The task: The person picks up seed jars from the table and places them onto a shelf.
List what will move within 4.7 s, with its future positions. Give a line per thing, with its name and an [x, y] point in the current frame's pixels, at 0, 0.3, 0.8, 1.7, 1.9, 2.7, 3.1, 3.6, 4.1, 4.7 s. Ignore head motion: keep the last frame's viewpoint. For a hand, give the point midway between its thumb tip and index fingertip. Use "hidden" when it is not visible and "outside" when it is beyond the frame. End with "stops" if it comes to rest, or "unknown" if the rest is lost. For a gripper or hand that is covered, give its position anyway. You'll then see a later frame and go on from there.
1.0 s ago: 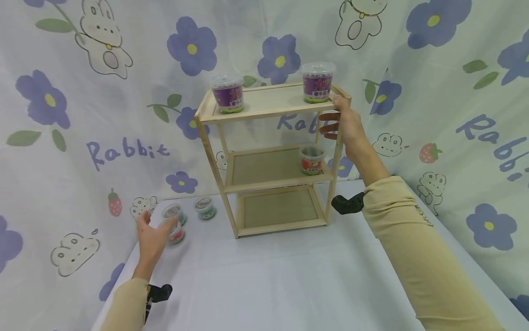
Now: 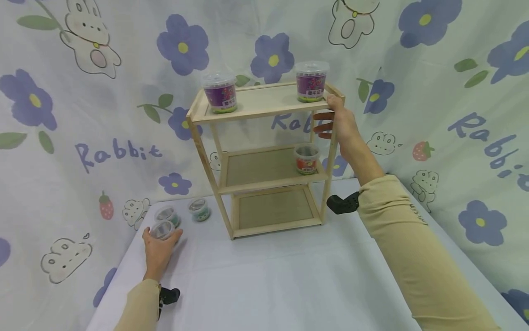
red-label seed jar: [164, 234] [164, 233] [164, 234] [171, 228] [173, 228] [194, 221] [213, 219] [233, 200] [240, 177] [240, 168]
left hand: [151, 230] [151, 232] [151, 233] [158, 226] [160, 225] [187, 219] [207, 217] [228, 198] [234, 175] [232, 162]

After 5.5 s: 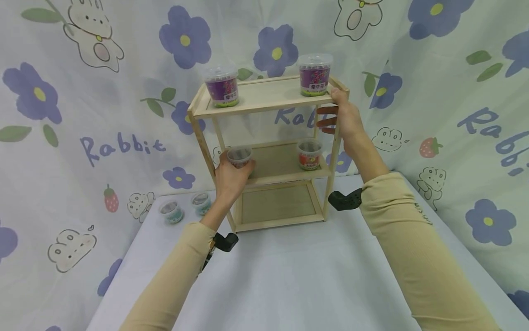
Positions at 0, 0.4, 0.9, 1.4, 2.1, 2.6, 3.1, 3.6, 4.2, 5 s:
left hand: [232, 154] [233, 155] [232, 154] [232, 153] [226, 172] [209, 187] [189, 180] [189, 184] [190, 201] [189, 202]

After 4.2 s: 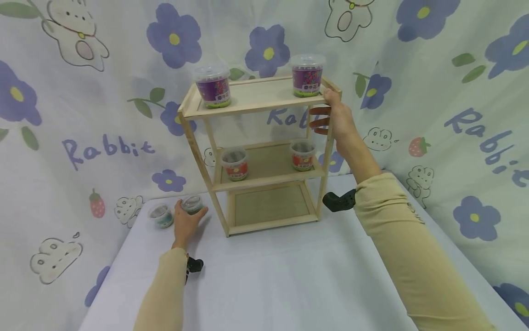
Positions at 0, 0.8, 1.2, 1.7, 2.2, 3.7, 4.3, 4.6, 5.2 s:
small teal-label seed jar: [193, 207] [192, 207] [194, 208] [196, 211] [201, 216] [212, 230] [219, 236] [227, 237] [242, 229]
left hand: [181, 204] [180, 206] [181, 207] [183, 210] [188, 215] [198, 230] [204, 236] [213, 238] [229, 230]

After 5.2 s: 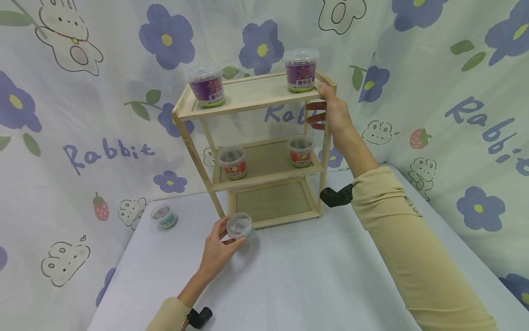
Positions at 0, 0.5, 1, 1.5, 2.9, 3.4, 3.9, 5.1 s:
small teal-label seed jar: [241, 228] [257, 218] [272, 205] [281, 197] [300, 198] stops
left hand: [229, 229] [245, 219] [260, 205] [269, 197] [291, 196] [287, 198] [281, 212] [220, 244]

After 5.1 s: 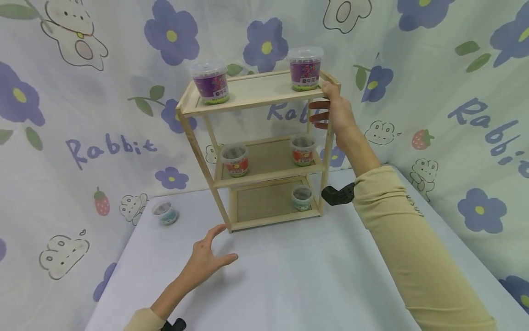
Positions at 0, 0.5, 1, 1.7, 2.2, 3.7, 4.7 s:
small teal-label seed jar: [166, 213] [166, 213] [166, 213] [166, 213] [166, 212] [165, 212] [188, 227]
left hand: [221, 241] [192, 230] [170, 220] [158, 205] [157, 204] [153, 206] [178, 221]

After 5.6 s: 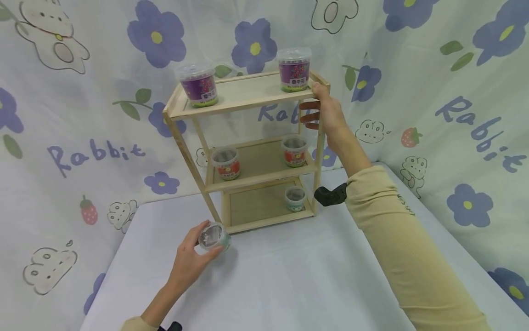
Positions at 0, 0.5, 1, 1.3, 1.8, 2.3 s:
small teal-label seed jar: [213, 238] [230, 223] [242, 208] [243, 205] [242, 208] [241, 209]
left hand: [205, 236] [223, 221] [236, 203] [236, 199] [234, 203] [232, 205]

